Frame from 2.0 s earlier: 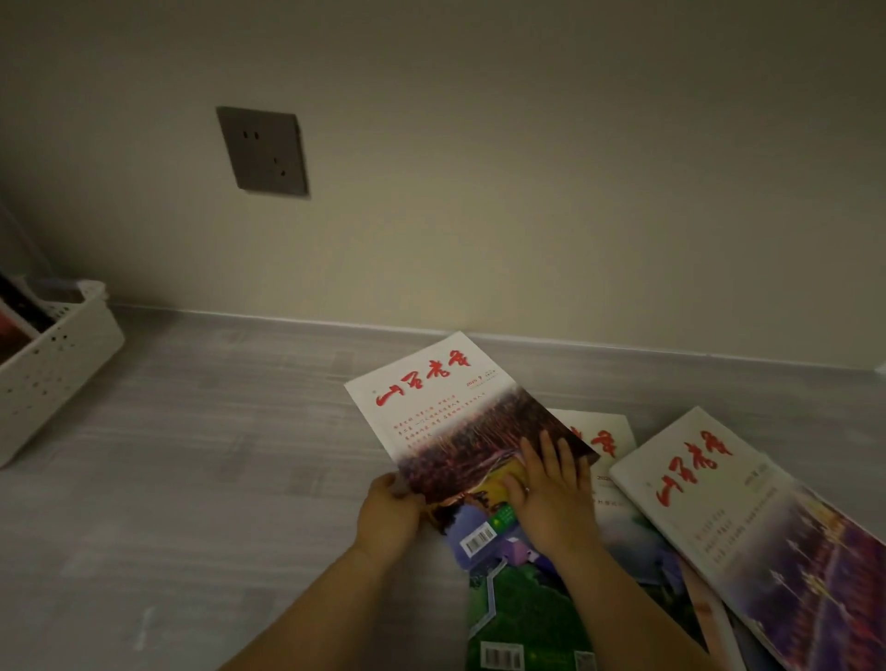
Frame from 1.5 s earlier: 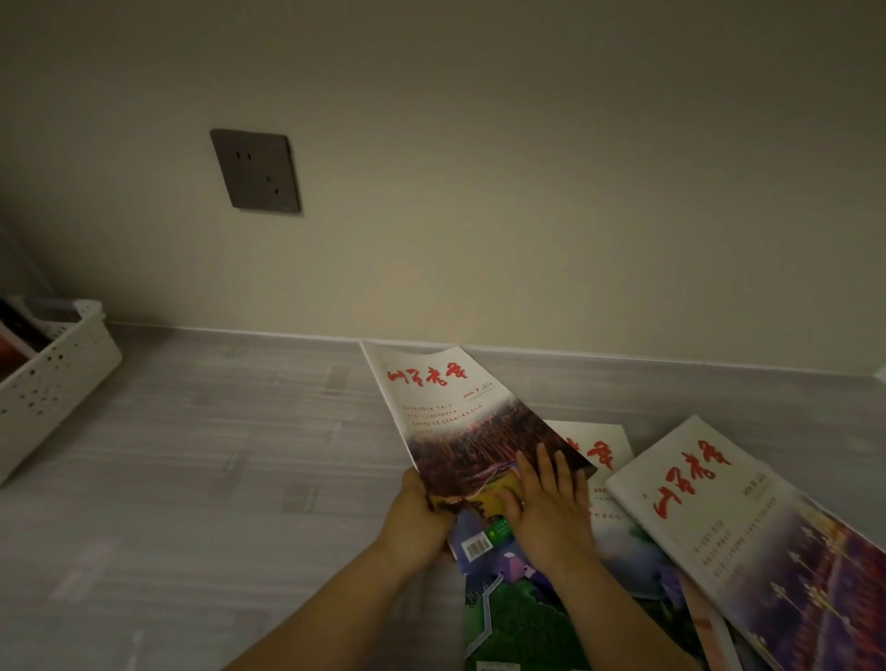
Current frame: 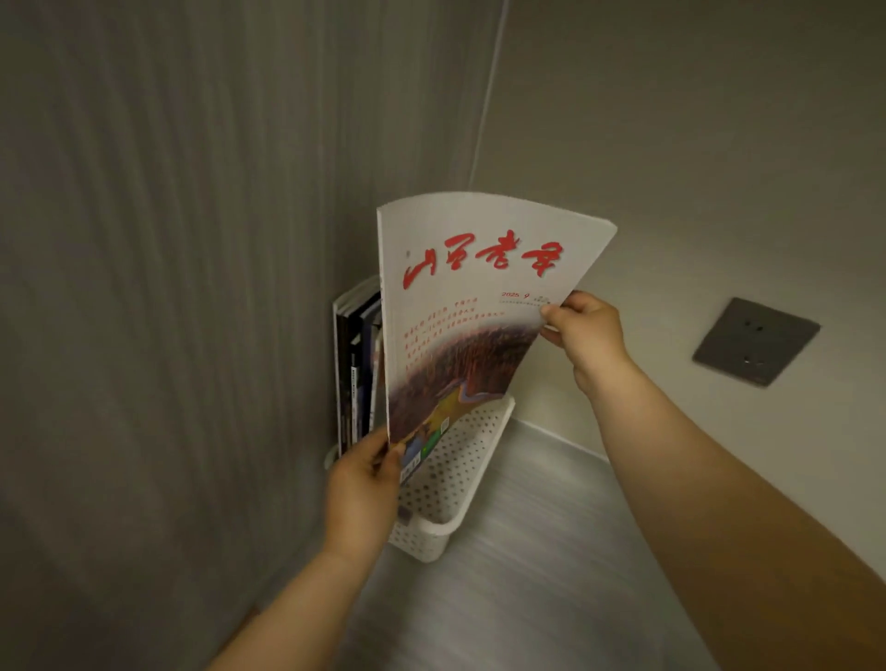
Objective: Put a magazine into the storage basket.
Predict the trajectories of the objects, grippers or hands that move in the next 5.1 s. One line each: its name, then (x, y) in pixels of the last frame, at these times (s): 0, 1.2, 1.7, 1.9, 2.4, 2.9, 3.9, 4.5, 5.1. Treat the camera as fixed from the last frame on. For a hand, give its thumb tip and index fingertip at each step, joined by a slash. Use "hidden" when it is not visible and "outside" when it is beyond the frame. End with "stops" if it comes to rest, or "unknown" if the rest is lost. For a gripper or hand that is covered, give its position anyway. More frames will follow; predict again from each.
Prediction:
white magazine with red title and maroon landscape cover: (468, 325) (398, 362) (431, 379) stops
left hand: (391, 443)/(404, 433) (375, 459)/(350, 414) (399, 507)/(368, 464) (489, 581)/(508, 564) outside outside outside outside outside
right hand: (542, 310)/(536, 295) (409, 355)/(424, 329) (479, 398)/(484, 362) (571, 460)/(565, 426) outside outside outside outside outside

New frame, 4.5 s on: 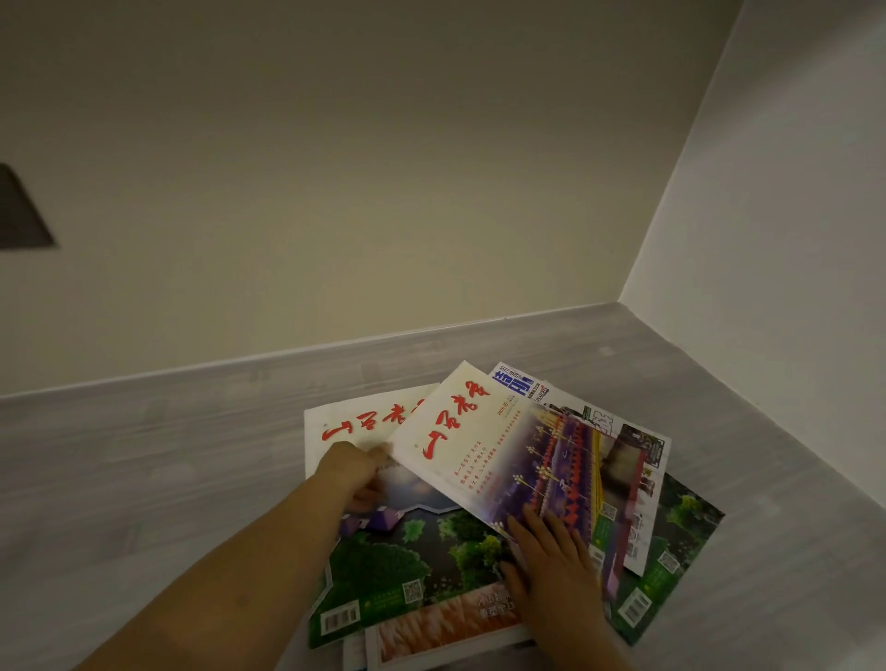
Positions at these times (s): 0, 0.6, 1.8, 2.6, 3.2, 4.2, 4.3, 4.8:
white magazine with red title and purple night-scene cover: (505, 468) (471, 474) outside outside outside outside stops
white magazine with red title and pink cover: hidden (590, 475) (590, 475) (590, 475) (590, 475) (590, 475) (590, 475) (517, 476)
left hand: (387, 447)/(381, 473) (364, 455)/(369, 452) unknown
right hand: (495, 547)/(500, 496) (451, 657)/(457, 592) outside outside outside outside outside (443, 463)/(458, 440)

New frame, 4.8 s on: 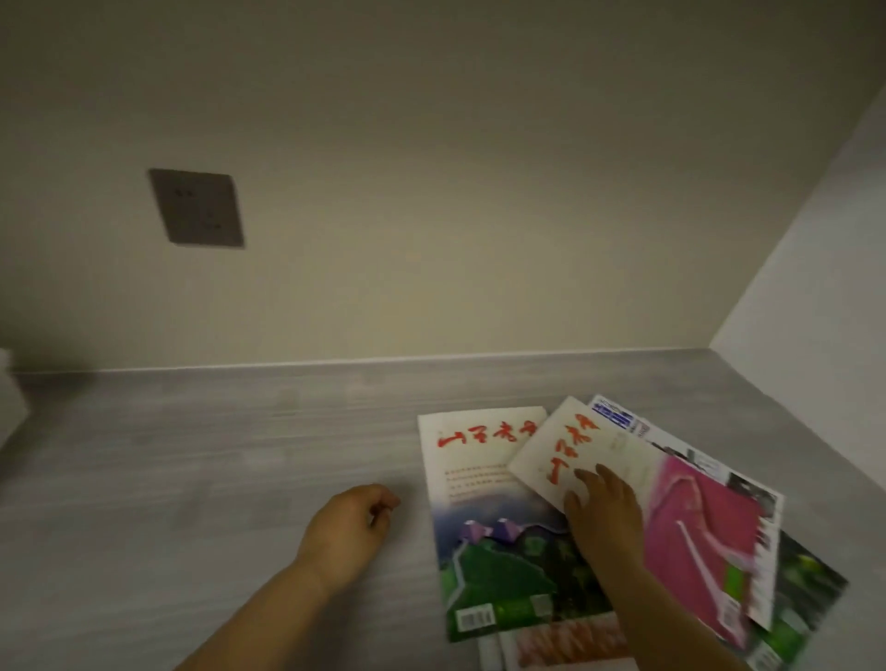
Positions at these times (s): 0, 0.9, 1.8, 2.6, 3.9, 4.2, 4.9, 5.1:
white magazine with red title and pink cover: (644, 509) (664, 497) (427, 373) outside outside outside outside outside
left hand: (383, 506)/(398, 496) (542, 463)/(532, 458) (342, 389)/(360, 374) outside outside outside (211, 534)/(207, 535) (369, 548)/(382, 529)
right hand: (568, 486)/(578, 466) (618, 521)/(629, 488) (434, 450)/(445, 421) outside outside outside (379, 505)/(377, 474) (534, 535)/(552, 494)

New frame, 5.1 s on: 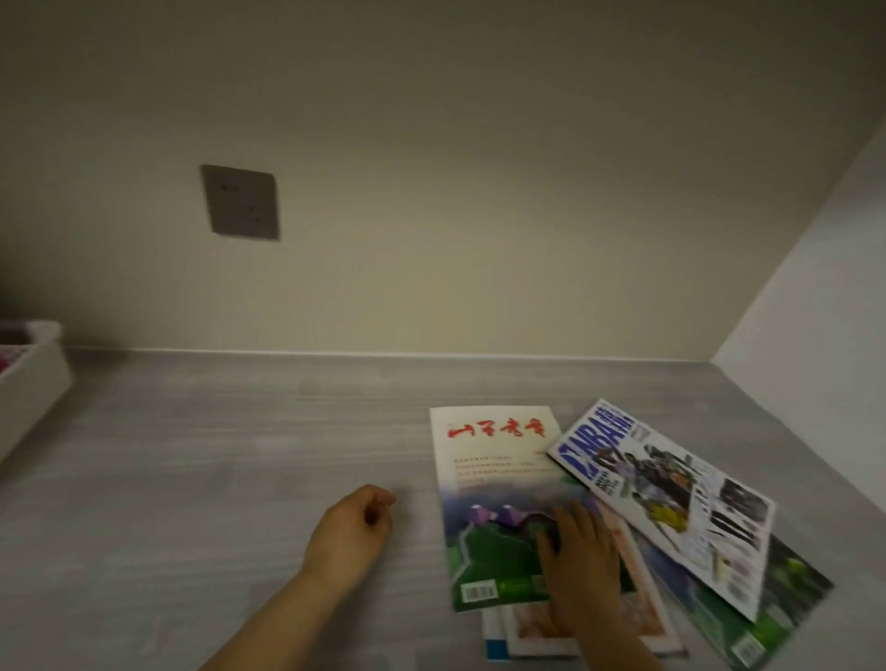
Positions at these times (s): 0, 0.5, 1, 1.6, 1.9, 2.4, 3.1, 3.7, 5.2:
white magazine with red title and green landscape cover: (509, 501) (517, 508) (518, 498) (311, 382) (46, 316) outside outside outside hidden
left hand: (384, 519)/(397, 503) (460, 466)/(451, 461) (477, 444)/(474, 436) (219, 358)/(229, 339) outside outside outside outside (403, 540)/(413, 535)
right hand: (537, 520)/(555, 484) (552, 560)/(565, 513) (552, 566)/(564, 518) (391, 440)/(384, 431) (195, 354)/(192, 365) outside outside outside (580, 509)/(594, 478)

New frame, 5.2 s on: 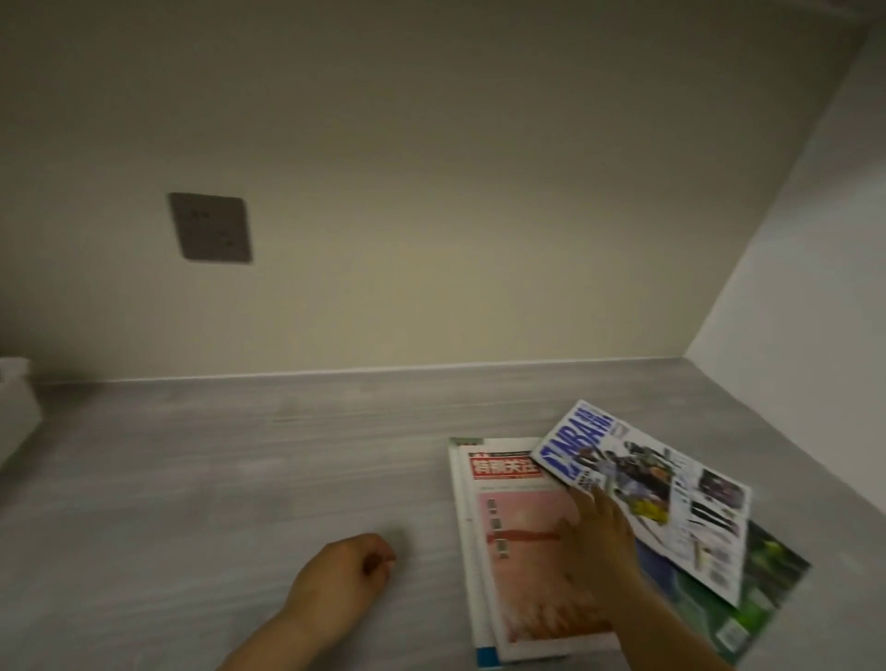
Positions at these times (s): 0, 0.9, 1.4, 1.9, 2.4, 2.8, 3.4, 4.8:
NBA basketball magazine: (651, 491) (665, 483) (649, 493) (534, 449) (321, 431) (108, 359) outside outside
left hand: (388, 553)/(399, 547) (547, 443)/(529, 444) (556, 474)/(550, 465) (467, 446)/(470, 426) (159, 407)/(179, 377) outside outside outside
right hand: (562, 508)/(575, 477) (617, 532)/(621, 495) (613, 523)/(613, 506) (543, 512)/(546, 469) (372, 403)/(363, 369) (144, 333)/(145, 317) outside outside

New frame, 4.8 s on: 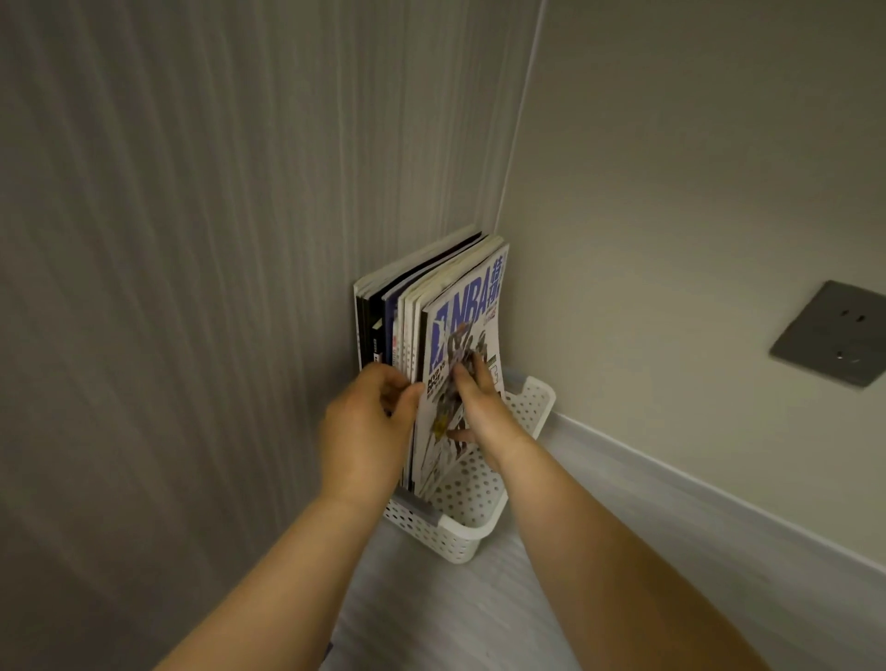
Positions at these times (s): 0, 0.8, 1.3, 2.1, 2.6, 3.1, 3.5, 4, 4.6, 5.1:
NBA basketball magazine: (460, 367) (413, 336) stops
Special Focus magazine with peach field cover: outside outside outside outside outside outside (602, 410) (502, 339) (469, 390) (460, 385)
left hand: (419, 380)/(410, 383) outside outside outside outside outside (530, 456)/(546, 423) (435, 387)/(447, 368) (410, 436)/(417, 409) (414, 422)/(380, 394)
right hand: (450, 358)/(468, 344) (779, 630)/(736, 597) outside unknown

